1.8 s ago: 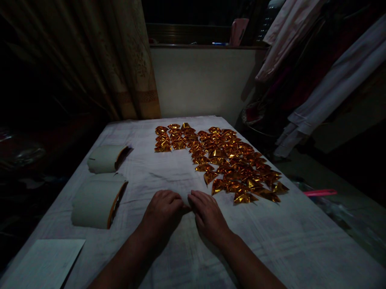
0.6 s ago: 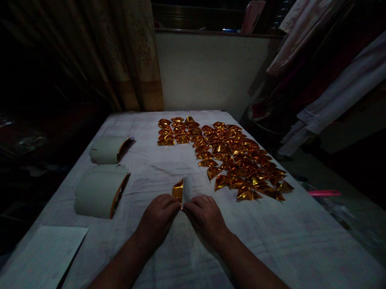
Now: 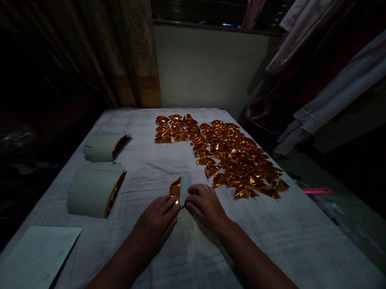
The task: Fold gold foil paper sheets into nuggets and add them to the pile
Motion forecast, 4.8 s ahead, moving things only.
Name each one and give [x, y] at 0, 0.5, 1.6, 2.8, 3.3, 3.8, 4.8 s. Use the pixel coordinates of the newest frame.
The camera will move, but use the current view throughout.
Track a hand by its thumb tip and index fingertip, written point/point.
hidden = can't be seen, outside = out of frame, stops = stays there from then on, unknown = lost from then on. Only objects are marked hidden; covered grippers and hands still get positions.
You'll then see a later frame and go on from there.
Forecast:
left hand: [174, 216]/[182, 206] [174, 218]/[183, 204] [175, 217]/[184, 208] [168, 215]/[175, 212] [170, 205]/[172, 206] [171, 210]/[174, 208] [180, 220]/[184, 202]
right hand: [187, 203]/[186, 202] [185, 199]/[185, 200] [181, 200]/[184, 197] [195, 186]/[185, 177] [192, 197]/[184, 194] [188, 204]/[185, 205] [189, 197]/[189, 198]

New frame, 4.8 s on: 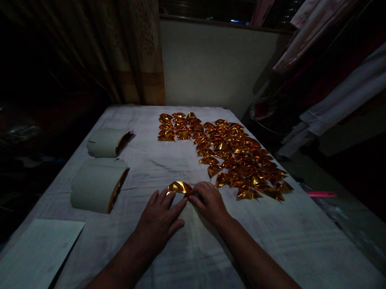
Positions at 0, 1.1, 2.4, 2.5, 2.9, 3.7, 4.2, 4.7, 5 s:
left hand: [182, 218]/[187, 200] [183, 219]/[185, 200] [173, 210]/[178, 208] [172, 206]/[177, 204] [165, 201]/[171, 196] [163, 197]/[166, 200] [164, 198]/[167, 201] [165, 196]/[168, 195] [166, 190]/[165, 193]
right hand: [191, 195]/[191, 196] [190, 194]/[190, 191] [185, 200]/[182, 193] [184, 204]/[182, 194] [184, 204]/[180, 192] [178, 206]/[179, 194] [177, 207]/[180, 197] [185, 195]/[181, 192] [186, 189]/[186, 192]

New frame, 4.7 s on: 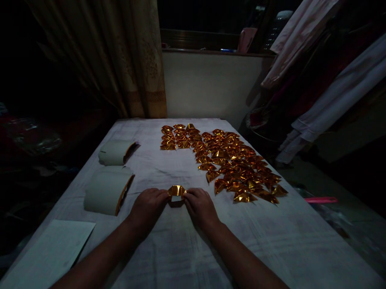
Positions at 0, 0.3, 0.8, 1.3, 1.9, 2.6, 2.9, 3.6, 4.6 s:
left hand: [167, 199]/[170, 198] [168, 194]/[167, 197] [167, 191]/[166, 194] [167, 190]/[167, 193] [178, 201]/[181, 187] [165, 207]/[169, 192] [164, 204]/[169, 191] [164, 207]/[169, 194] [168, 196]/[167, 198]
right hand: [186, 199]/[182, 196] [187, 193]/[187, 197] [189, 191]/[187, 191] [171, 204]/[172, 187] [178, 203]/[181, 186] [178, 204]/[181, 187] [172, 203]/[170, 188] [171, 199]/[172, 185] [188, 197]/[184, 192]

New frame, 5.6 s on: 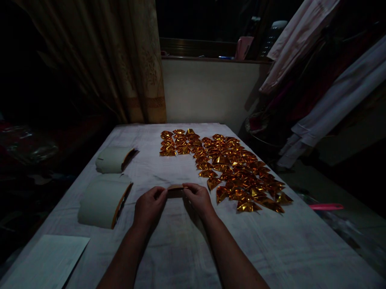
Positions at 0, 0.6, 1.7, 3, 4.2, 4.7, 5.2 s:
gold foil paper nugget: [175, 189] [174, 190] [173, 190] [185, 159] stops
left hand: [165, 191]/[165, 193] [162, 190]/[164, 192] [163, 192]/[165, 193] [159, 185]/[162, 194] [159, 186]/[161, 194] [152, 206]/[154, 206] [117, 215]/[109, 203]
right hand: [184, 189]/[181, 185] [183, 186]/[180, 187] [182, 187]/[177, 189] [194, 155]/[194, 156] [186, 199]/[183, 201] [192, 211]/[186, 211] [191, 211]/[186, 210]

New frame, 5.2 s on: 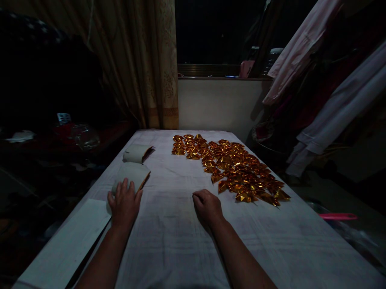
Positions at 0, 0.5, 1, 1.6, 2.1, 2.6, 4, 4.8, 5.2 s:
gold foil paper sheet: [131, 177] [132, 179] [174, 192] [185, 189] [182, 175] [182, 200] [180, 199] [181, 202] [181, 198]
left hand: [138, 191]/[133, 183] [133, 189]/[135, 188] [164, 186]/[164, 187] [176, 179]/[175, 183] [171, 169]/[175, 167] [169, 188]/[173, 184] [172, 189]/[175, 196] [176, 195]/[173, 198] [176, 193]/[172, 196]
right hand: [196, 196]/[192, 196] [196, 196]/[191, 196] [197, 190]/[196, 179] [199, 189]/[198, 178] [203, 187]/[198, 184] unknown

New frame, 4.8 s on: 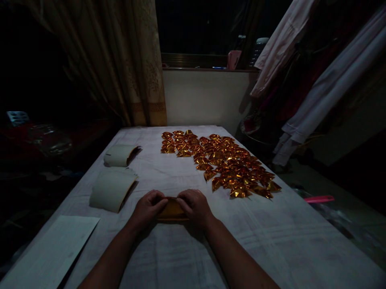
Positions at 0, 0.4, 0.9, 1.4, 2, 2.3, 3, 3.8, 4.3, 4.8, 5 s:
right hand: [178, 200]/[177, 200] [182, 197]/[181, 200] [184, 195]/[183, 200] [185, 194]/[184, 199] [185, 195]/[184, 198] [186, 195]/[183, 198] [185, 197]/[184, 199] [175, 212]/[171, 212] [175, 210]/[176, 213] [186, 217]/[188, 216] [180, 207]/[178, 204]

